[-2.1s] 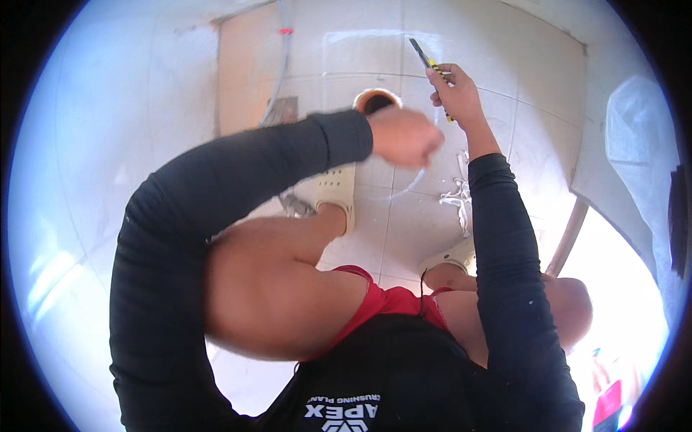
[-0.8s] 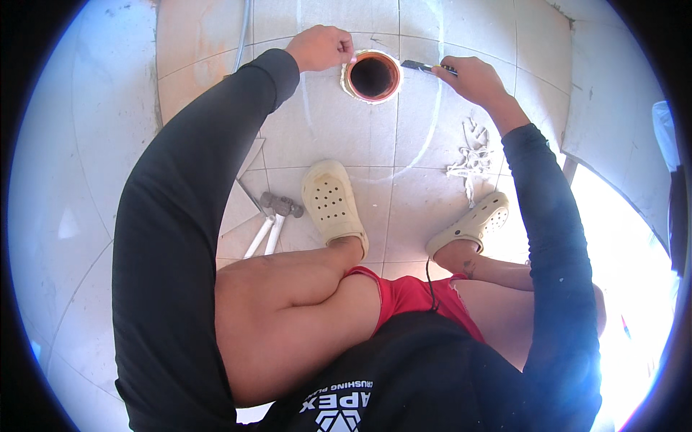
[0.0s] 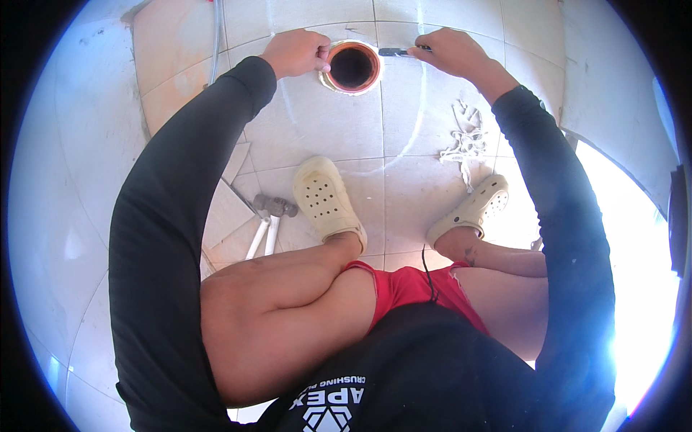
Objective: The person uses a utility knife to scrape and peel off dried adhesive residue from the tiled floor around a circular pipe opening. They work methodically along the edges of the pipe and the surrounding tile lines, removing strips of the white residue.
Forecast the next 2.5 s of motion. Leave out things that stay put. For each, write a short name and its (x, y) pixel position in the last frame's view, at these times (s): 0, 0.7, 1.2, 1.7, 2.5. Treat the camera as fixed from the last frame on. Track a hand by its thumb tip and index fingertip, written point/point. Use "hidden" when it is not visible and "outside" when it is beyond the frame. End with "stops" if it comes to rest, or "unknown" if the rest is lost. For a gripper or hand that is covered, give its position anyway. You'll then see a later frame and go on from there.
yellow and black utility knife: (418, 51) (416, 55) (419, 67) (419, 80) (414, 97)
right hand: (413, 51)/(422, 49) (410, 58)/(419, 57) (411, 65)/(419, 66) (411, 78)/(421, 80) (406, 95)/(418, 102)

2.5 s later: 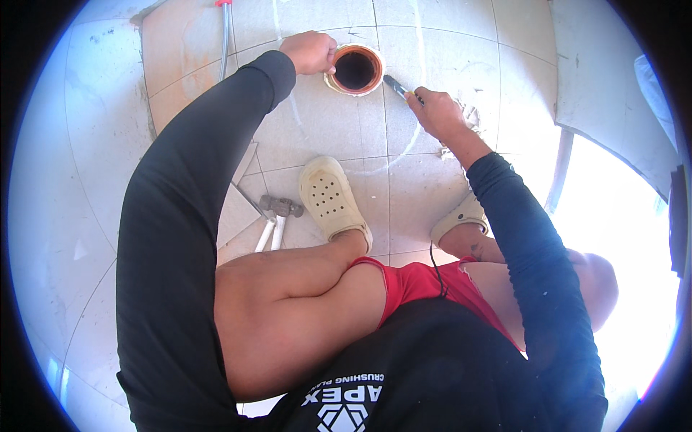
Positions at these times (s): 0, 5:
yellow and black utility knife: (414, 98) (380, 130)
right hand: (407, 96)/(418, 103) (376, 119)/(385, 132)

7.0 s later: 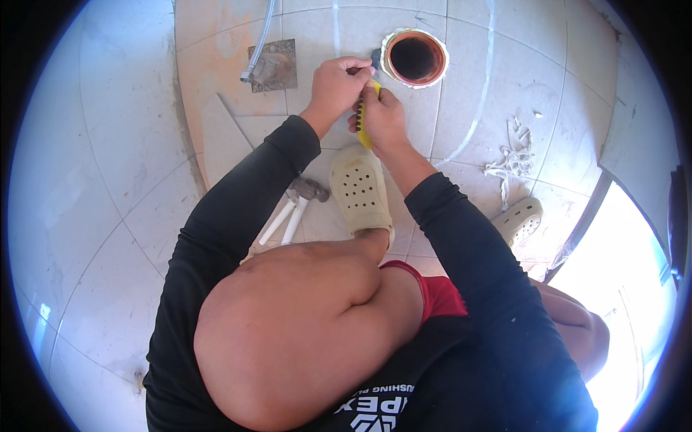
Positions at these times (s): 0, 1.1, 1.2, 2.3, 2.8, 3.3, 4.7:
yellow and black utility knife: (369, 102) (378, 109) (380, 110) (390, 118) (407, 127) (421, 127) (422, 131)
left hand: (372, 71)/(368, 65) (381, 81)/(377, 75) (383, 82)/(378, 76) (387, 94)/(385, 91) (380, 85)/(377, 79) (378, 73)/(385, 64) (384, 52)/(387, 44)
right hand: (368, 82)/(358, 98) (378, 94)/(369, 109) (378, 95)/(370, 110) (388, 107)/(382, 122) (401, 123)/(402, 138) (419, 121)/(414, 136) (420, 123)/(415, 140)

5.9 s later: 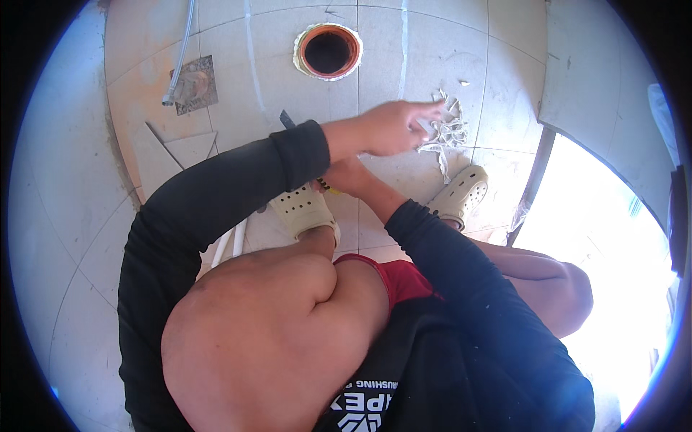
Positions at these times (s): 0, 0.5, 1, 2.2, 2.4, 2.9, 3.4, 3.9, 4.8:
yellow and black utility knife: (321, 181) (326, 105) (386, 50) outside outside outside (370, 2) (384, 14) (397, 35)
left hand: (427, 135)/(445, 108) (344, 33)/(334, 34) (304, 42)/(296, 40) (307, 51)/(293, 50) stops
right hand: (305, 166)/(310, 172) (314, 106)/(323, 112) (378, 57)/(388, 42) outside outside (353, 1)/outside (364, 6)/(372, 2) (376, 15)/(379, 9) (390, 34)/(399, 34)

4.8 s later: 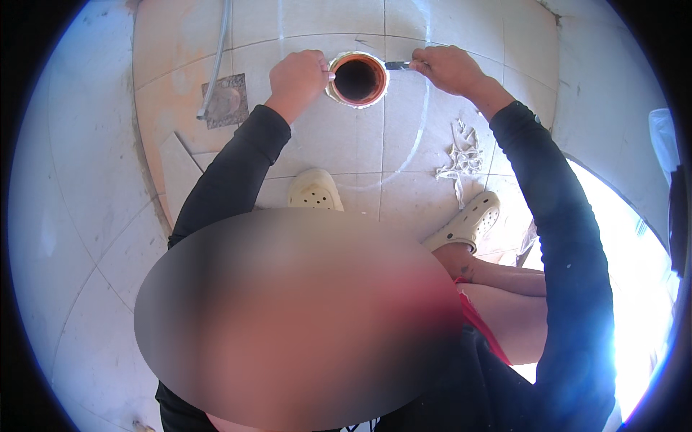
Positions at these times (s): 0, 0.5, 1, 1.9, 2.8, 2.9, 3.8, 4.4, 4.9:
yellow and black utility knife: (419, 65) (422, 133) (423, 87) (415, 111) (435, 116) (431, 118) (427, 112) (414, 106) (413, 102)
left hand: (333, 74)/(320, 72) (333, 75)/(320, 73) (333, 75)/(320, 73) (332, 74)/(319, 72) (365, 83)/(392, 74) (368, 78)/(395, 72) (374, 69)/(380, 66) stops
right hand: (413, 63)/(421, 63) (414, 133)/(424, 129) (414, 82)/(427, 83) (404, 110)/(413, 107) (428, 108)/(436, 112) (424, 111)/(431, 114) (415, 105)/(422, 105) (399, 91)/(404, 95) (399, 92)/(405, 94)

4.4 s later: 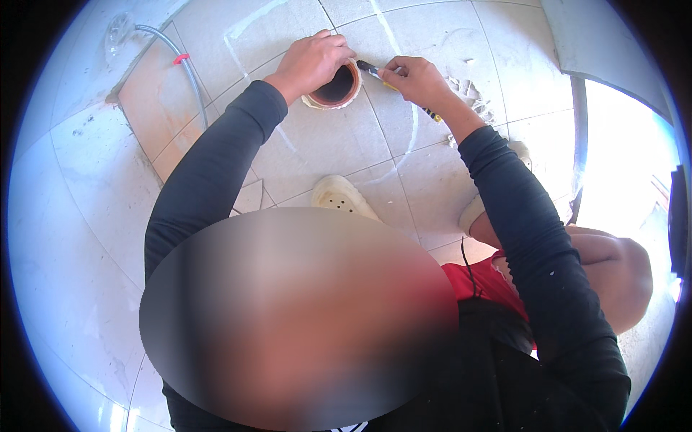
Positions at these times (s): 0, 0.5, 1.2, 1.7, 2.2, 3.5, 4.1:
yellow and black utility knife: (396, 82) (393, 79) (393, 78) (426, 89) (435, 100) stops
left hand: (345, 61)/(349, 57) (345, 59)/(349, 57) (344, 59)/(352, 56) (343, 60)/(353, 54) (340, 60)/(352, 52) (350, 50)/(361, 44) (351, 59)/(358, 53)
right hand: (378, 73)/(387, 74) (378, 74)/(388, 73) (379, 75)/(389, 74) (414, 84)/(425, 75) (355, 64)/(366, 47) (364, 63)/(376, 58) (354, 59)/(368, 55)

